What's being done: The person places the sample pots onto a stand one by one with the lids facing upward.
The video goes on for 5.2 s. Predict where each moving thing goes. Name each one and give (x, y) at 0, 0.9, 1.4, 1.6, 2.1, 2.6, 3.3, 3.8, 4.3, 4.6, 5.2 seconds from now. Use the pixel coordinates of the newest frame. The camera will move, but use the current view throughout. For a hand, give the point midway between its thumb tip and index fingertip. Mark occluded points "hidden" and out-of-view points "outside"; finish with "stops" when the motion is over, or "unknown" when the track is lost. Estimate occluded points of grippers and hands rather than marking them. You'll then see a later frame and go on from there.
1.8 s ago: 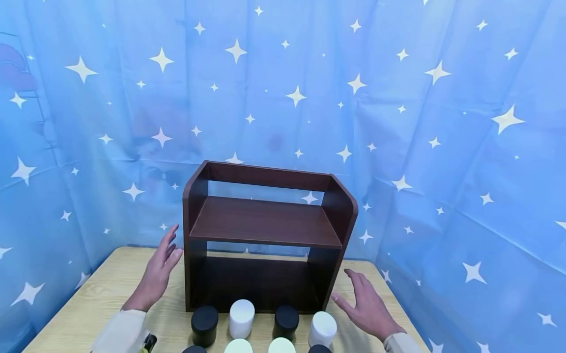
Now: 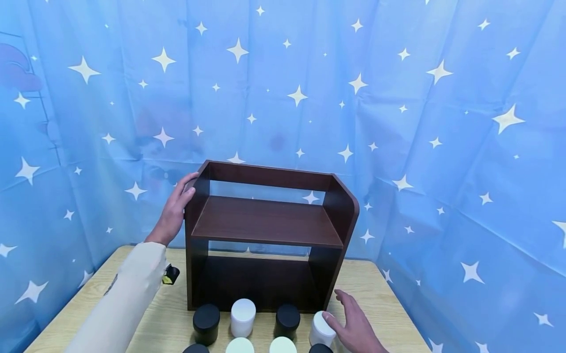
right hand: (336, 301) (334, 304) (335, 305) (334, 305) (332, 308) (330, 311) (326, 319) (326, 320) stops

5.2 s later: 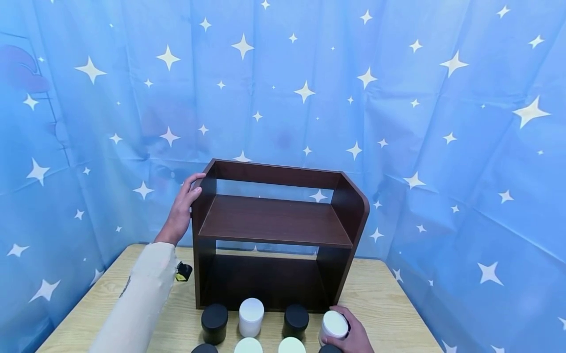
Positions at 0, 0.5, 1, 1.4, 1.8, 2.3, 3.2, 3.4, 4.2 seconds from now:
white sample pot: (333, 329) (335, 328) (337, 322) (338, 321) (338, 319) (338, 317) (336, 308) (335, 308) (334, 300)
right hand: (332, 324) (335, 321) (337, 314) (338, 312) (338, 310) (337, 308) (336, 298) (336, 299) (335, 292)

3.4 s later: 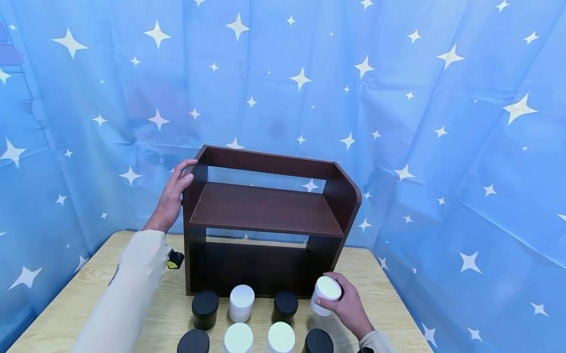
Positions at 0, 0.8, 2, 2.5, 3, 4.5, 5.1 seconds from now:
white sample pot: (325, 295) (324, 288) (321, 279) (322, 274) (326, 269) (325, 257) (325, 255)
right hand: (326, 286) (325, 280) (320, 272) (322, 267) (325, 261) (326, 249) (325, 247)

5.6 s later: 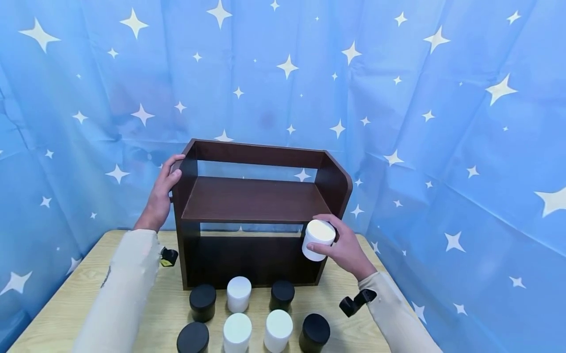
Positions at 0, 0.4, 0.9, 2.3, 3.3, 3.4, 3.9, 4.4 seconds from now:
white sample pot: (318, 240) (319, 236) (319, 232) (319, 219) (318, 212) (318, 211) (316, 206) (314, 202)
right hand: (318, 233) (319, 228) (319, 224) (320, 209) (320, 202) (319, 201) (318, 197) (316, 192)

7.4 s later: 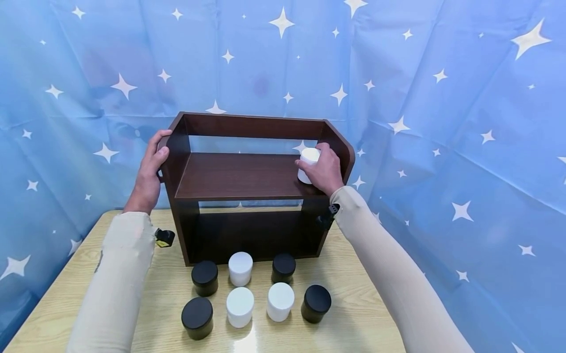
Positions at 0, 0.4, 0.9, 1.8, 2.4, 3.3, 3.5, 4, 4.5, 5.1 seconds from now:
right hand: (314, 155) (314, 154) (312, 152) (312, 148) (312, 148) (312, 140) (311, 138) (309, 127) (309, 126) (305, 135)

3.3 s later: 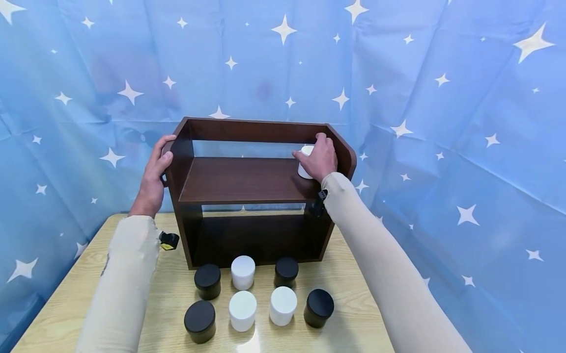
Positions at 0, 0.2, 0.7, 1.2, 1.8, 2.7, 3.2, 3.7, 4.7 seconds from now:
right hand: (313, 144) (312, 142) (310, 130) (311, 130) (306, 139) (299, 164) (296, 182) (297, 194) (296, 221)

